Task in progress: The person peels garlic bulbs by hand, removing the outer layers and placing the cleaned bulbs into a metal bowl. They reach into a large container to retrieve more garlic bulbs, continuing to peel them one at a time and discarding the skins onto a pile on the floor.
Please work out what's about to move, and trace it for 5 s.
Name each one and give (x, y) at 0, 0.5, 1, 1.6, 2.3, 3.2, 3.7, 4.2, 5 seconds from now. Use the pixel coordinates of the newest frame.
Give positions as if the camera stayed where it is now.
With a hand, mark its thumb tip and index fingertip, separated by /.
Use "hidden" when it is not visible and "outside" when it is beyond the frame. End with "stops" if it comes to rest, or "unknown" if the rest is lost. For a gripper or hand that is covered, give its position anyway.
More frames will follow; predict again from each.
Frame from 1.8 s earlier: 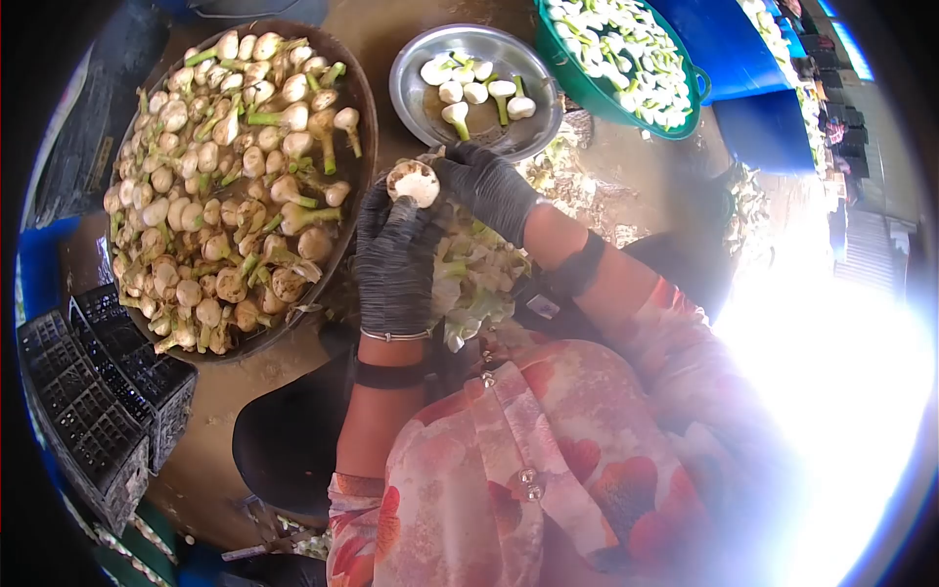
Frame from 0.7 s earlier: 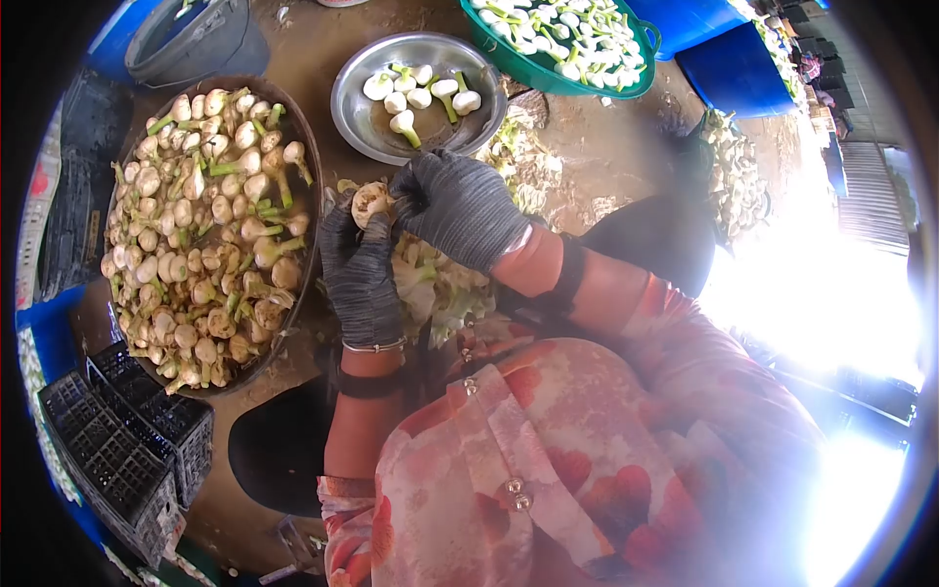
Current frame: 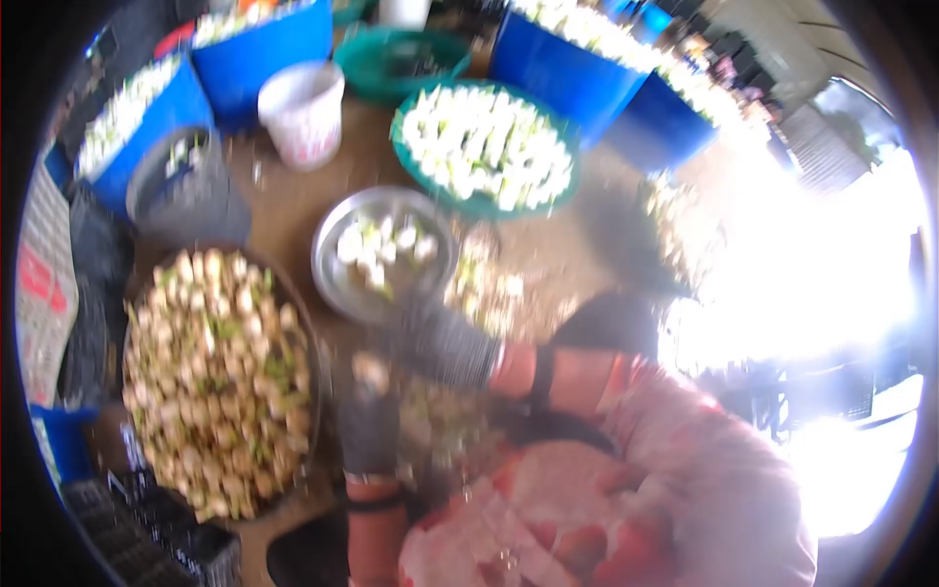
garlic bulb with slender stalk: (370, 373) (389, 375) (336, 395) hidden hidden hidden hidden hidden hidden
small garlic bulb: (288, 318) (288, 318) (288, 318) (288, 318) (302, 355) (374, 365) (374, 366) (379, 377) (385, 381)
left hand: (384, 368)/(375, 352) (402, 396)/(382, 362) (339, 389)/(329, 379) (341, 382)/(317, 370) (296, 387)/(307, 377) (379, 370)/(370, 358) (384, 383)/(376, 352) (387, 377)/(396, 371) (398, 387)/(385, 361)
right hand: (401, 349)/(390, 331) (397, 363)/(393, 348) (409, 417)/(393, 396) (336, 259)/(334, 250) (308, 360)/(286, 344) (391, 352)/(394, 348) (415, 321)/(421, 310) (402, 375)/(392, 355) (413, 379)/(411, 366)

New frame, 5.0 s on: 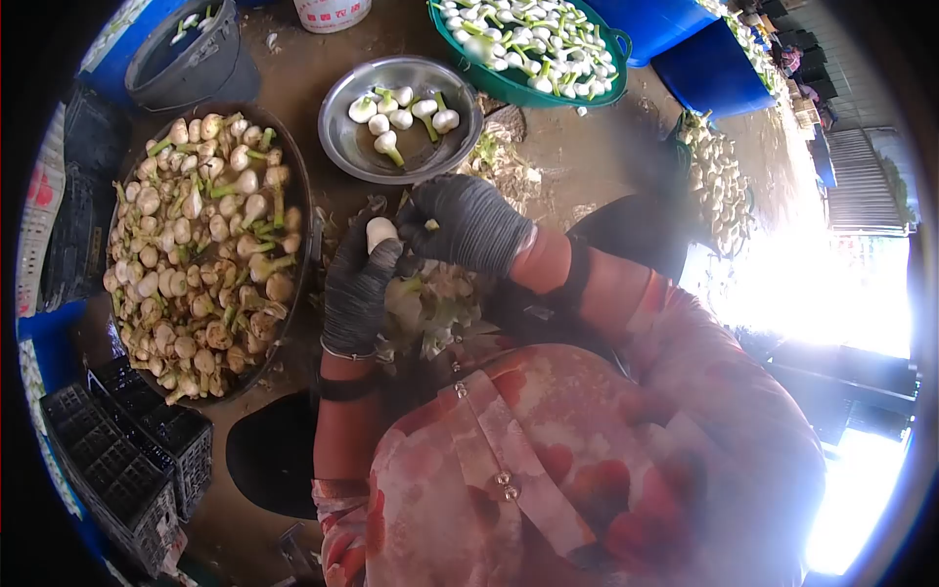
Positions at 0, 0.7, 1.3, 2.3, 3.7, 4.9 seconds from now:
small garlic bulb: (381, 235) (385, 251) (371, 231) (372, 240) (425, 185) hidden
left hand: (396, 243)/(385, 213) (380, 241)/(376, 222) (364, 239)/(372, 218) (379, 238)/(379, 207) (396, 216)/(359, 181) (324, 251)/(326, 230)
right hand: (415, 234)/(415, 220) (401, 253)/(400, 241) (403, 220)/(402, 203) (403, 235)/(399, 219) (440, 132)/(422, 139) (330, 180)/(329, 192)

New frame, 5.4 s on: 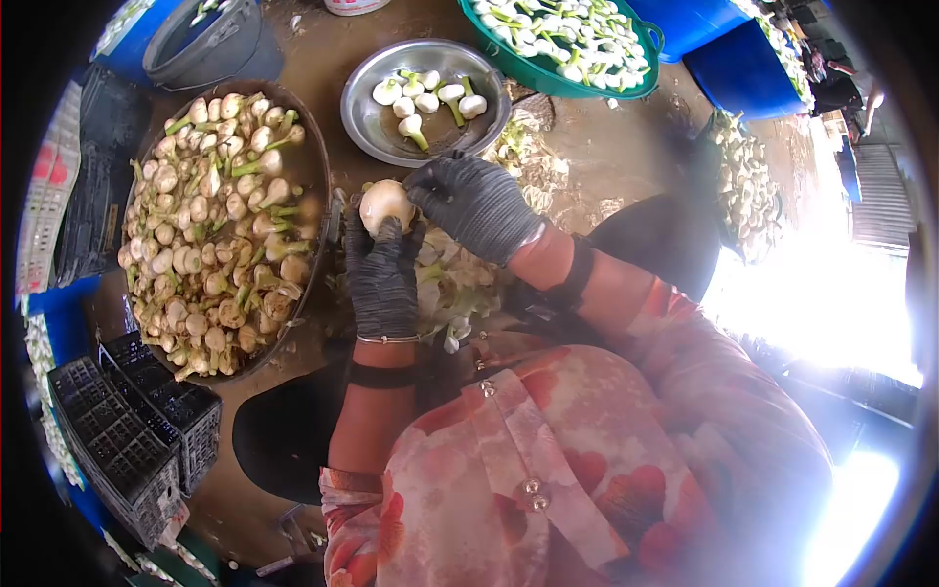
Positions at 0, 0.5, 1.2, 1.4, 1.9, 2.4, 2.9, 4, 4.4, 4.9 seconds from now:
large garlic bulb with long stalk: (386, 207) (388, 214) (397, 234) (404, 245) (386, 247) (403, 259) (397, 211) (444, 119) stops
large round garlic bulb: hidden hidden hidden hidden hidden hidden hidden (321, 213) (352, 209) (365, 208)
left hand: (396, 218)/(370, 195) (394, 223)/(392, 197) (419, 239)/(403, 199) (433, 254)/(404, 193) (415, 241)/(364, 185) (429, 249)/(407, 171) (383, 222)/(325, 190) (299, 224)/(331, 204) (359, 215)/(349, 198) (363, 221)/(360, 197)
right hand: (418, 196)/(421, 187) (452, 170)/(443, 183) (424, 211)/(431, 202) (429, 207)/(437, 199) (420, 211)/(400, 212) (451, 171)/(446, 186) (424, 192)/(436, 207) (358, 207)/(348, 192) (377, 197)/(384, 190) (409, 182)/(418, 182)

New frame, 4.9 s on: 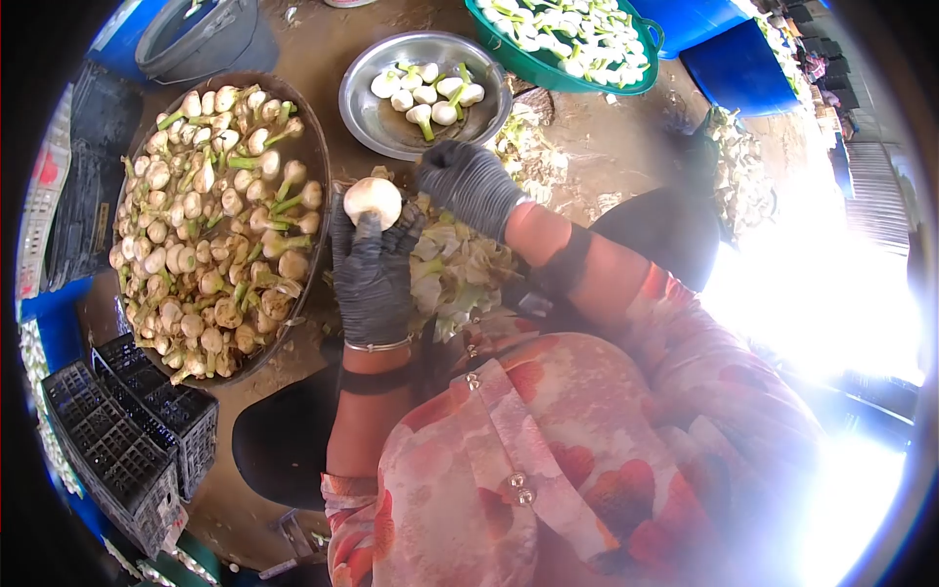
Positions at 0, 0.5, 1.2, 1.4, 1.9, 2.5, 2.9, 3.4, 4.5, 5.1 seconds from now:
large round garlic bulb: (373, 203) (382, 197) (390, 199) (385, 200) (386, 207) (407, 211) (407, 222) (404, 223) (424, 230) (377, 218)
left hand: (372, 216)/(367, 191) (390, 207)/(369, 186) (396, 215)/(376, 192) (384, 222)/(376, 193) (407, 208)/(391, 191) (440, 232)/(423, 208) (414, 231)/(440, 228) (407, 217)/(436, 214) (468, 267)/(421, 185) (382, 229)/(365, 199)
right hand: (419, 175)/(427, 176) (412, 190)/(416, 184) (416, 195)/(426, 186) (438, 170)/(443, 172) (421, 188)/(437, 184) (445, 201)/(436, 171) (446, 231)/(444, 209) (438, 229)/(444, 204) (463, 214)/(464, 183) unknown

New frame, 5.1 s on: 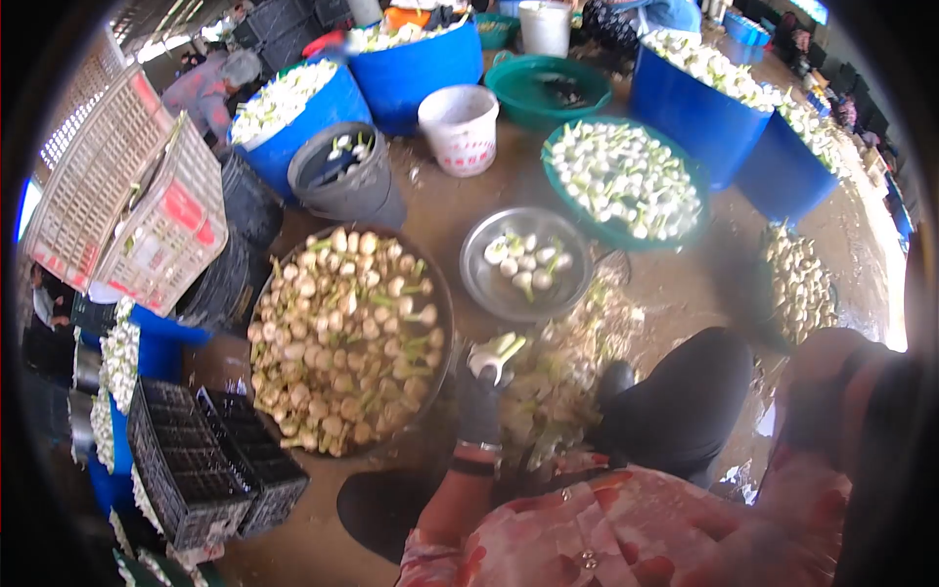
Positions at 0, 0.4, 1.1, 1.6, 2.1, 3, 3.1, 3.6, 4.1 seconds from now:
large round garlic bulb: (486, 362) (484, 380) (487, 383) (497, 380) (478, 375) (521, 263) stops
garlic bulb with green stalk: hidden hidden hidden hidden hidden (425, 321) (436, 331) (483, 348) (505, 349)
left hand: (491, 366)/(480, 346) (486, 364)/(483, 351) (500, 305)/(489, 293) (506, 375)/(489, 335) (488, 360)/(486, 350) (436, 367)/(432, 360) (435, 359)/(427, 352) (488, 350)/(480, 335) (514, 354)/(502, 339)
right hand: (720, 346)/(776, 174) (697, 312)/(707, 178) (668, 263)/(667, 129) (511, 346)/(513, 324) (533, 373)/(536, 376) (420, 315)/(428, 311) (428, 316)/(434, 320) (503, 337)/(504, 333) (528, 348)/(530, 340)

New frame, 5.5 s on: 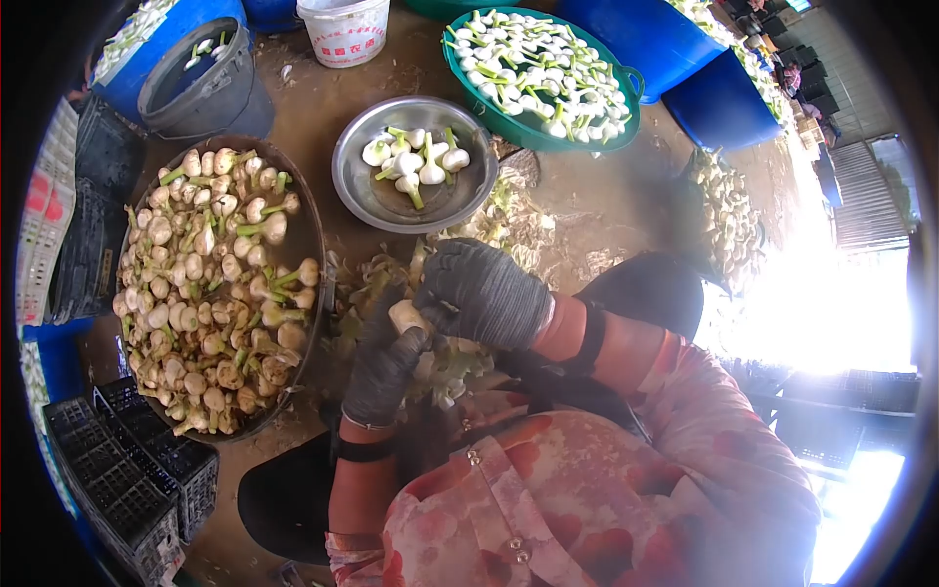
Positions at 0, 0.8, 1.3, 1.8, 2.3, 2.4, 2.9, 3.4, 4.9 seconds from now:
garlic bulb with green stalk: (408, 317) (417, 305) (398, 308) (396, 326) (397, 296) (393, 297) hidden hidden hidden
brownish garlic bulb: hidden hidden hidden hidden hidden hidden hidden (262, 199) (374, 294)
left hand: (421, 333)/(405, 285) (437, 327)/(398, 277) (435, 320)/(420, 307) (409, 324)/(400, 321) (437, 305)/(392, 261) (437, 308)/(392, 260) (414, 307)/(392, 279) (332, 293)/(340, 280) (412, 303)/(388, 272)
right hand: (433, 306)/(432, 296) (427, 297)/(438, 296) (432, 288)/(424, 298) (457, 328)/(441, 306) (392, 292)/(383, 274) (393, 299)/(392, 281) (371, 111)/(377, 99) (286, 180)/(284, 176) (433, 256)/(430, 228)

